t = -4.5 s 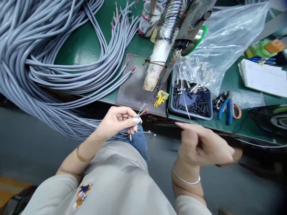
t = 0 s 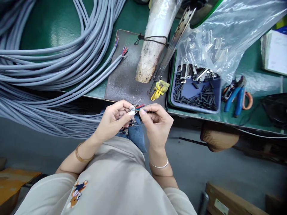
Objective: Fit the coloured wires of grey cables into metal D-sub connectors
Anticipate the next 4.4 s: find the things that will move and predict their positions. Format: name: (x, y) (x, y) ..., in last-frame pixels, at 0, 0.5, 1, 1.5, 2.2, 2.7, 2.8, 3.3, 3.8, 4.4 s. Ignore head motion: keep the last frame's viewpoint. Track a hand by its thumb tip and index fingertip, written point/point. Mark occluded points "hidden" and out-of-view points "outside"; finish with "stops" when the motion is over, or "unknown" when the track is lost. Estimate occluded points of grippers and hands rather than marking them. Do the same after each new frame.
grey cable with coloured wire ends: (133, 109) (134, 111) (136, 110) (136, 111) (136, 110) (135, 113) (136, 114) (138, 120) (133, 177) (133, 111)
thin silver wire: hidden hidden hidden hidden (159, 90) (163, 90) (163, 86) (195, 105) (202, 83) hidden
left hand: (139, 113)/(133, 113) (139, 114)/(136, 114) (144, 114)/(138, 113) (145, 114)/(137, 116) (144, 110)/(137, 113) (141, 114)/(135, 116) (142, 116)/(136, 118) (145, 120)/(141, 123) (139, 175)/(127, 173) (138, 113)/(131, 112)
right hand: (140, 110)/(139, 112) (141, 111)/(142, 114) (140, 112)/(141, 114) (141, 112)/(140, 115) (149, 109)/(143, 110) (167, 107)/(157, 112) (151, 112)/(145, 108) (230, 147)/(203, 134) (211, 90)/(211, 90) (202, 89)/(198, 90)

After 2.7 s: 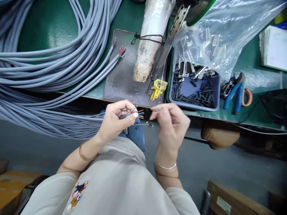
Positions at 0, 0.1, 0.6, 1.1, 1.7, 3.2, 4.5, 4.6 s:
grey cable with coloured wire ends: (134, 113) (134, 113) (136, 119) (132, 176) (132, 111) (139, 103) (139, 97) (139, 97)
metal D-sub connector: hidden hidden hidden hidden hidden (150, 101) (150, 95) (150, 95)
thin silver wire: (161, 88) (160, 85) (192, 103) (200, 81) hidden hidden hidden hidden
left hand: (140, 113)/(134, 115) (140, 115)/(134, 117) (143, 120)/(140, 123) (137, 174)/(125, 173) (137, 112)/(130, 111) (146, 105)/(141, 107) (147, 100)/(140, 102) (146, 99)/(140, 102)
right hand: (165, 106)/(155, 111) (149, 111)/(144, 108) (226, 144)/(201, 132) (210, 87)/(209, 88) (200, 87)/(197, 88) (156, 111)/(156, 110) (154, 105)/(154, 110) (154, 104)/(154, 109)

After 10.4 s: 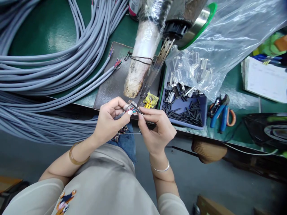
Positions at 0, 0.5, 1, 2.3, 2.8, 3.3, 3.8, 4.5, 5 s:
grey cable with coloured wire ends: (127, 110) (127, 110) (127, 109) (128, 124) (126, 116) (127, 111) (128, 108) (128, 107) (127, 109)
metal D-sub connector: (136, 108) (136, 107) (137, 106) (133, 117) (134, 114) (135, 108) (135, 105) (136, 104) (135, 107)
thin silver wire: hidden hidden hidden hidden (156, 96) (151, 99) stops
left hand: (138, 112)/(127, 113) (134, 111)/(127, 114) (135, 110)/(129, 112) (134, 128)/(125, 123) (130, 119)/(125, 119) (134, 114)/(127, 112) (134, 111)/(126, 110) (134, 109)/(126, 108) (136, 111)/(127, 111)
right hand: (139, 114)/(140, 119) (138, 115)/(140, 119) (137, 115)/(139, 116) (138, 124)/(139, 127) (153, 124)/(157, 123) (139, 120)/(139, 126) stops

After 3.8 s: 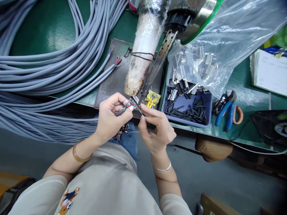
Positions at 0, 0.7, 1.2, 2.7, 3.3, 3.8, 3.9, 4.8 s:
right hand: (140, 116)/(142, 123) (140, 116)/(141, 121) (140, 117)/(141, 123) (140, 114)/(142, 118) (140, 115)/(140, 119) (140, 114)/(140, 118) (140, 113)/(140, 117) (143, 118)/(143, 119)

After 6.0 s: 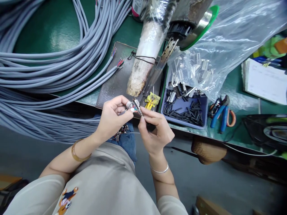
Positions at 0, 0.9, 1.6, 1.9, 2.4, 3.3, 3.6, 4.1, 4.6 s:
grey cable with coloured wire ends: (130, 109) (131, 107) (131, 108) (131, 109) (130, 121) (128, 121) (127, 118) (129, 113) (130, 111)
metal D-sub connector: (138, 107) (140, 106) (140, 105) (138, 107) (140, 116) (142, 115) (138, 113) (137, 110) (138, 108)
left hand: (136, 111)/(131, 110) (137, 110)/(132, 108) (138, 110)/(133, 109) (136, 112)/(131, 110) (136, 126)/(135, 120) (132, 125)/(133, 125) (134, 123)/(130, 118) (136, 117)/(127, 114) (136, 113)/(129, 113)
right hand: (141, 118)/(142, 121) (142, 114)/(144, 121) (140, 115)/(142, 119) (141, 116)/(143, 121) (143, 119)/(147, 125) (154, 131)/(155, 130) (143, 121)/(143, 124) (142, 119)/(142, 122) (142, 118)/(143, 122)

